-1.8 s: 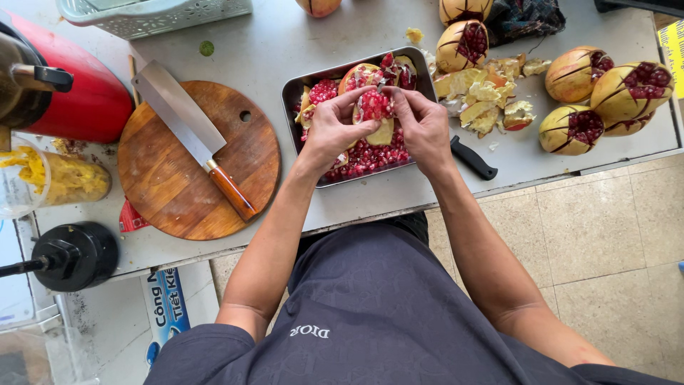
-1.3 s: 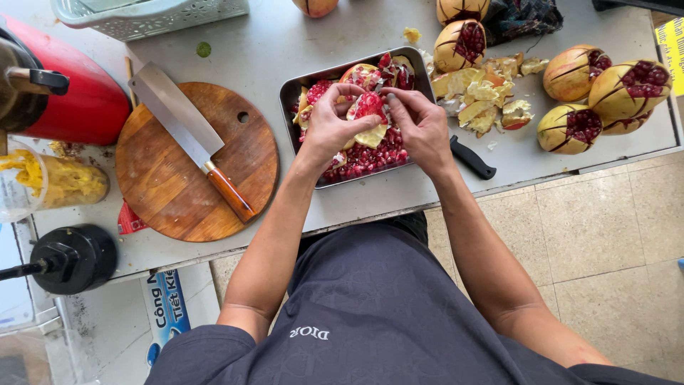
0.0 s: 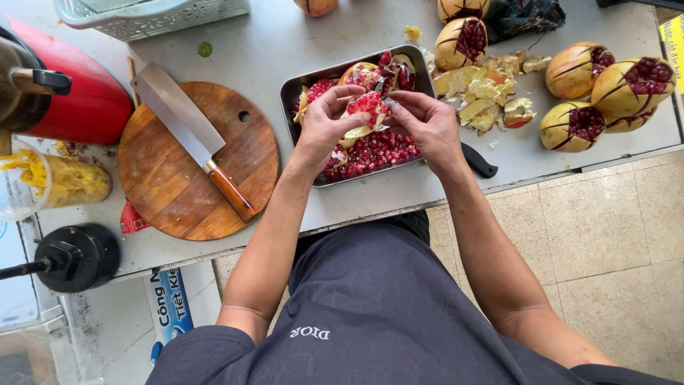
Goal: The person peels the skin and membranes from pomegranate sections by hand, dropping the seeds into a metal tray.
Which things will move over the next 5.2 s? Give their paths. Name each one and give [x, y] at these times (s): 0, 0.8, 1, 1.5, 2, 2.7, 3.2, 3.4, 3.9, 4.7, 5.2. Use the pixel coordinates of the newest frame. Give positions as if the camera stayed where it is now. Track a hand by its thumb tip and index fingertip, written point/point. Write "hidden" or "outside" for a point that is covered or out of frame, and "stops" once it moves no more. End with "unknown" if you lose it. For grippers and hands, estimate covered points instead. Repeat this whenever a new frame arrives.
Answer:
pomegranate section with yellow pith: [364, 112] [366, 105] [365, 100] [365, 104] [370, 106] [370, 107] [357, 109] [357, 105] [352, 106] [348, 94] [351, 95]
left hand: [368, 117]/[363, 90] [372, 115]/[370, 85] [367, 106]/[369, 83] [362, 100]/[367, 83] [367, 102]/[371, 86] [368, 104]/[375, 90] [356, 97]/[360, 79] [372, 118]/[361, 73] [364, 117]/[358, 68] [354, 102]/[332, 51] [355, 72]/[353, 66]
right hand: [395, 107]/[390, 96] [393, 94]/[382, 87] [393, 98]/[389, 85] [388, 106]/[384, 94] [399, 105]/[386, 91] [402, 110]/[389, 91] [382, 117]/[377, 102] [383, 117]/[376, 106] [388, 114]/[382, 105] [380, 122]/[373, 107] [372, 103]/[366, 106]

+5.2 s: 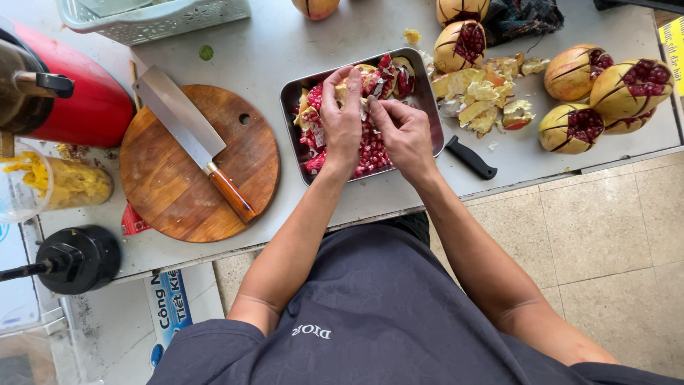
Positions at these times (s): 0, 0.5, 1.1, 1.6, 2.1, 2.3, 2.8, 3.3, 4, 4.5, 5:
pomegranate section with yellow pith: [351, 98] [363, 104] [369, 112] [369, 122] [372, 127] [372, 125] [363, 128] [361, 130] [361, 116] [360, 110] [362, 110]
left hand: [355, 75]/[353, 70] [372, 101]/[363, 75] [381, 115]/[381, 100] [382, 124]/[382, 116] [372, 110]/[375, 114] [388, 128]/[383, 113] [372, 106]/[371, 107] [366, 106]/[369, 100] [369, 107]/[372, 92] [364, 93]/[363, 82] [368, 118]/[360, 83]
right hand: [371, 106]/[365, 109] [392, 101]/[382, 108] [397, 101]/[388, 108] [389, 112]/[388, 124] [393, 111]/[392, 127] [390, 115]/[390, 130] [386, 122]/[382, 114] [393, 122]/[382, 118] [379, 124]/[376, 106] [382, 123]/[381, 107] [378, 116]/[381, 105]

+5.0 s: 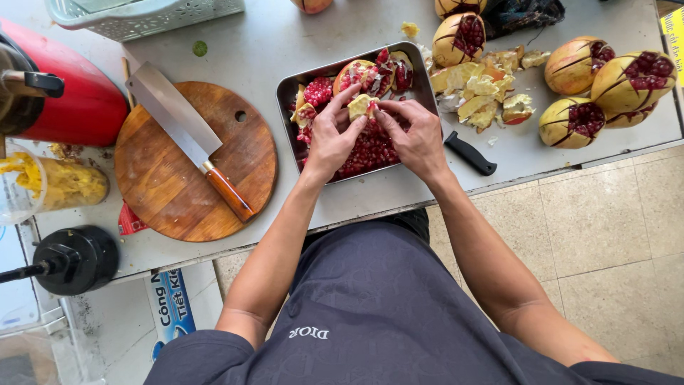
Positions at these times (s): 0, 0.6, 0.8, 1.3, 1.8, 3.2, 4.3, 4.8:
pomegranate section with yellow pith: [361, 108] [359, 99] [358, 97] [359, 92] [359, 99] [367, 121] stops
left hand: [368, 116]/[360, 80] [369, 109]/[364, 90] [366, 106]/[364, 86] [363, 100]/[356, 74] [368, 108]/[366, 91] [369, 109]/[366, 92] [362, 103]/[361, 81] [362, 97]/[362, 70]
right hand: [377, 114]/[380, 102] [376, 107]/[379, 92] [377, 105]/[379, 92] [383, 106]/[382, 92] [375, 105]/[379, 91] [383, 98]/[383, 92] [383, 108]/[376, 107] [386, 104]/[376, 110]

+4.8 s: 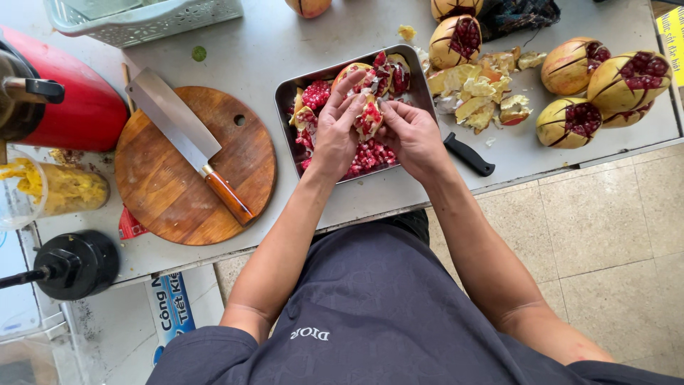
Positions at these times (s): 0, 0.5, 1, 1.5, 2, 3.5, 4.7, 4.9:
pomegranate section with yellow pith: [368, 118] [370, 101] [370, 100] [373, 100] [354, 92] [368, 129] [355, 123] [360, 122]
left hand: [360, 96]/[361, 70] [365, 99]/[365, 82] [365, 99]/[364, 81] [357, 97]/[365, 77] [352, 94]/[350, 69] [373, 101]/[377, 93] [346, 89]/[355, 84] [353, 94]/[359, 84]
right hand: [385, 104]/[375, 110] [389, 96]/[379, 99] [384, 100]/[376, 98] [399, 91]/[380, 96] [394, 108]/[381, 95] [390, 96]/[384, 97] [453, 75]/[450, 76] [470, 76]/[477, 65]

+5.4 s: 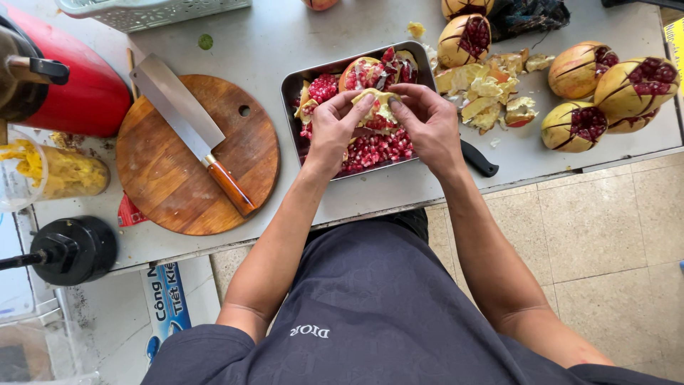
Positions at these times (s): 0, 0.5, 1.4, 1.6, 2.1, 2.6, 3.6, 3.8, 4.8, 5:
left hand: [368, 99]/[373, 93] [367, 100]/[361, 81] [367, 93]/[369, 89] [370, 102]/[369, 93] [371, 106]/[371, 95] [370, 105]/[370, 93] [363, 103]/[362, 92] [358, 102]/[360, 92] [355, 90]/[355, 84] [362, 93]/[361, 87]
right hand: [392, 103]/[393, 87] [382, 113]/[381, 96] [400, 104]/[400, 90] [399, 102]/[399, 89] [398, 98]/[394, 93] [401, 98]/[391, 95] [395, 111]/[392, 99] [406, 110]/[397, 98] [378, 112]/[383, 96] [379, 120]/[379, 106]

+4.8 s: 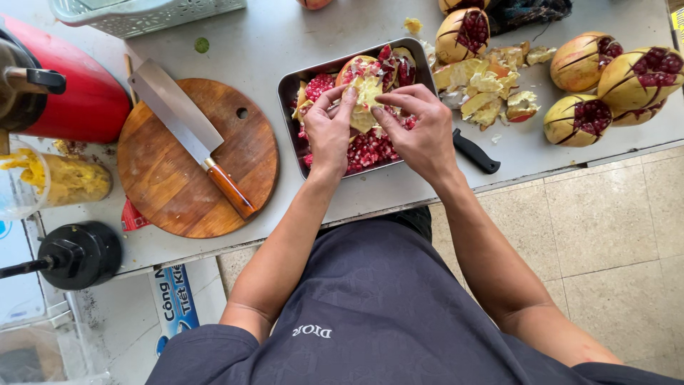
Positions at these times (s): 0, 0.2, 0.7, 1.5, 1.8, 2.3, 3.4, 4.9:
pomegranate section with yellow pith: [364, 102] [367, 105] [365, 103] [470, 84] [463, 91] stops
small pomegranate fragment: hidden hidden [351, 135] [370, 129] [383, 112] [387, 112] [386, 113] [380, 105]
left hand: [351, 90]/[351, 84] [358, 93]/[357, 86] [353, 89]/[353, 83] [381, 134]/[380, 120] [379, 120]/[384, 107] [379, 115]/[384, 95] [374, 110]/[380, 99] [369, 101]/[373, 86]
right hand: [374, 111]/[378, 95] [375, 119]/[375, 105] [390, 114]/[387, 106] [488, 75]/[499, 52] [403, 106]/[398, 96] [397, 106]/[391, 108] [395, 105]/[393, 98] [397, 105]/[391, 100]

